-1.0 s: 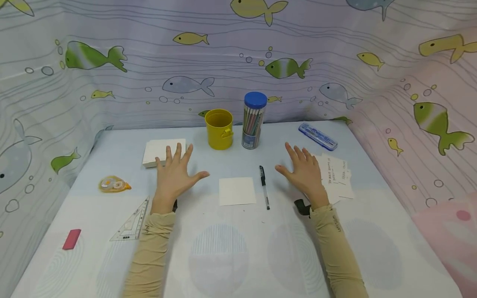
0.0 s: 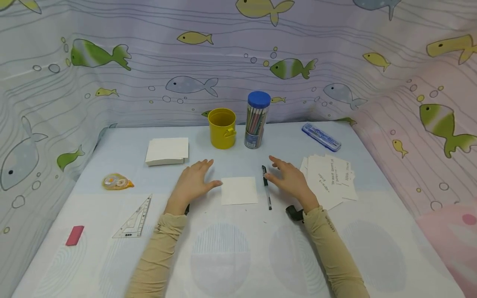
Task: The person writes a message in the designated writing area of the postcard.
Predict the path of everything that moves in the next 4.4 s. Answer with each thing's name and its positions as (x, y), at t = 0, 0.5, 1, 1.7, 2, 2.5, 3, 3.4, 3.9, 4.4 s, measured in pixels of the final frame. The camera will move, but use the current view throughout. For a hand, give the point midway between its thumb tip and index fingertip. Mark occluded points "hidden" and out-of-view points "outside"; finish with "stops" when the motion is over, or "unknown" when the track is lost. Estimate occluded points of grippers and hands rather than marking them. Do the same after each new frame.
black gel pen with clear barrel: (267, 188) (267, 188) (267, 187) (266, 186) (269, 181) (261, 179) (254, 182) stops
black pen cap: (264, 171) (264, 171) (263, 172) (258, 172) (255, 174) (246, 175) (237, 181) (236, 184) (232, 181) (231, 180)
left hand: (212, 172) (216, 177) (216, 189) unknown
right hand: (263, 166) (259, 169) (256, 172) (254, 175) (255, 177) (248, 177) (239, 184) (238, 186) (239, 181) (242, 181)

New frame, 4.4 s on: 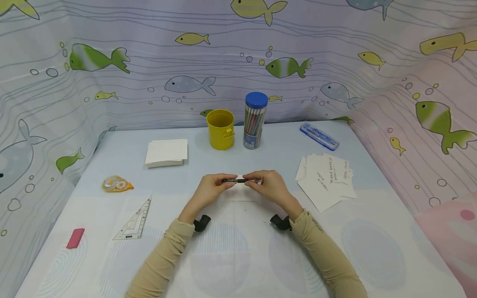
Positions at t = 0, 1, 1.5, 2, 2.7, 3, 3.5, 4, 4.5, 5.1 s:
black gel pen with clear barrel: (250, 180) (252, 183) (254, 181) (296, 160) (303, 156) (305, 154) (294, 159) (290, 164) (287, 166) (285, 168)
black pen cap: (230, 180) (233, 183) (235, 182) (186, 155) (181, 155) (184, 157) (194, 166) (196, 179) (195, 183) (197, 185)
left hand: (231, 181) (231, 184) (233, 184) (183, 157) (179, 156) (183, 157) (191, 168) (192, 177) stops
right hand: (241, 181) (242, 185) (245, 183) (293, 161) (294, 154) (296, 152) (286, 156) (280, 161) (277, 163) (276, 161)

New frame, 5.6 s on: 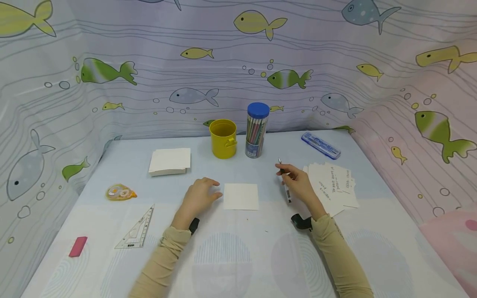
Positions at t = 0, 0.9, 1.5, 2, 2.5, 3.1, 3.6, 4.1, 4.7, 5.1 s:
black gel pen with clear barrel: (285, 181) (269, 187) (263, 188) (269, 180) (262, 176) (249, 167) (247, 169) (240, 172) stops
left hand: (215, 190) (221, 196) (224, 199) stops
right hand: (275, 171) (263, 180) (254, 182) (251, 179) (243, 174) (229, 175) (230, 176) (228, 181) stops

